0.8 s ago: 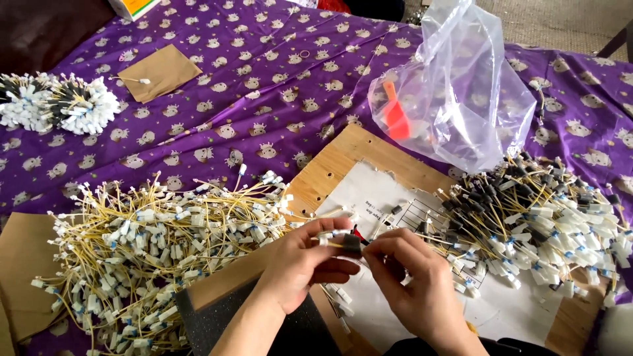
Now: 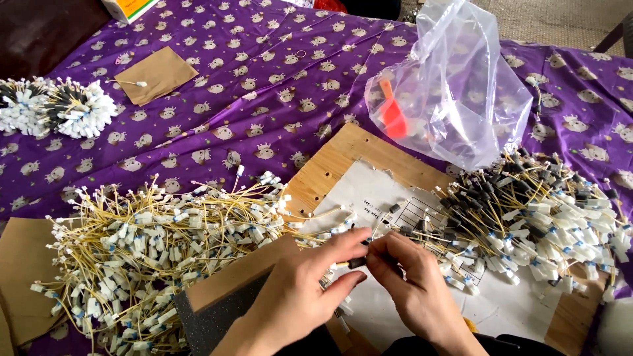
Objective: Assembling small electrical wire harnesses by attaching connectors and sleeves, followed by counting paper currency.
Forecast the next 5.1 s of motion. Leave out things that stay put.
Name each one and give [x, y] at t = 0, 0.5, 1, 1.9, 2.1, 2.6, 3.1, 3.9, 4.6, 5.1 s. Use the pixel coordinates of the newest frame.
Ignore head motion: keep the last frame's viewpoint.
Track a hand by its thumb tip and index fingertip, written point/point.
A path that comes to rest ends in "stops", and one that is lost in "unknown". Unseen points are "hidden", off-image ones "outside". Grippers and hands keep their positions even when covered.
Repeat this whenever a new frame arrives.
black foam sheet on brown backing paper: [247, 309] [247, 309] [247, 309] [247, 309] [247, 309] [247, 309] [247, 322] [256, 319] [246, 300] [297, 304]
yellow wire harness with white connectors and black sleeve: [360, 259] [407, 233] hidden hidden hidden hidden hidden hidden hidden hidden
left hand: [358, 277]/[367, 232] [306, 238]/[313, 237] [284, 235]/[292, 247] [373, 295]/[370, 299] [356, 328]/[352, 328] [175, 335]/[198, 289] [171, 324]/[189, 299] [159, 321]/[198, 295] [189, 303]/[200, 280] [226, 351]/[230, 300]
right hand: [368, 255]/[373, 272] [413, 236]/[420, 221] [409, 232]/[409, 204] [370, 241]/[362, 235] [370, 243]/[363, 246] [382, 257]/[371, 255] [373, 254]/[368, 244] stops

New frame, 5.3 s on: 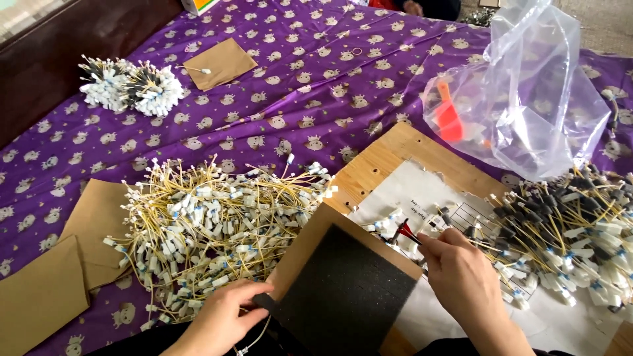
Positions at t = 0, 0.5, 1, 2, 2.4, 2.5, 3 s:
black foam sheet on brown backing paper: [341, 287] [328, 282] [328, 285] [320, 278] stops
small black foam strip: [264, 301] hidden hidden [388, 241] [409, 253] stops
left hand: [265, 313]/[275, 285] [254, 316]/[256, 309] [256, 324]/[259, 315] [393, 250]/[394, 248] [412, 241]/[412, 244] [413, 240]/[414, 244] [419, 232]/[415, 248]

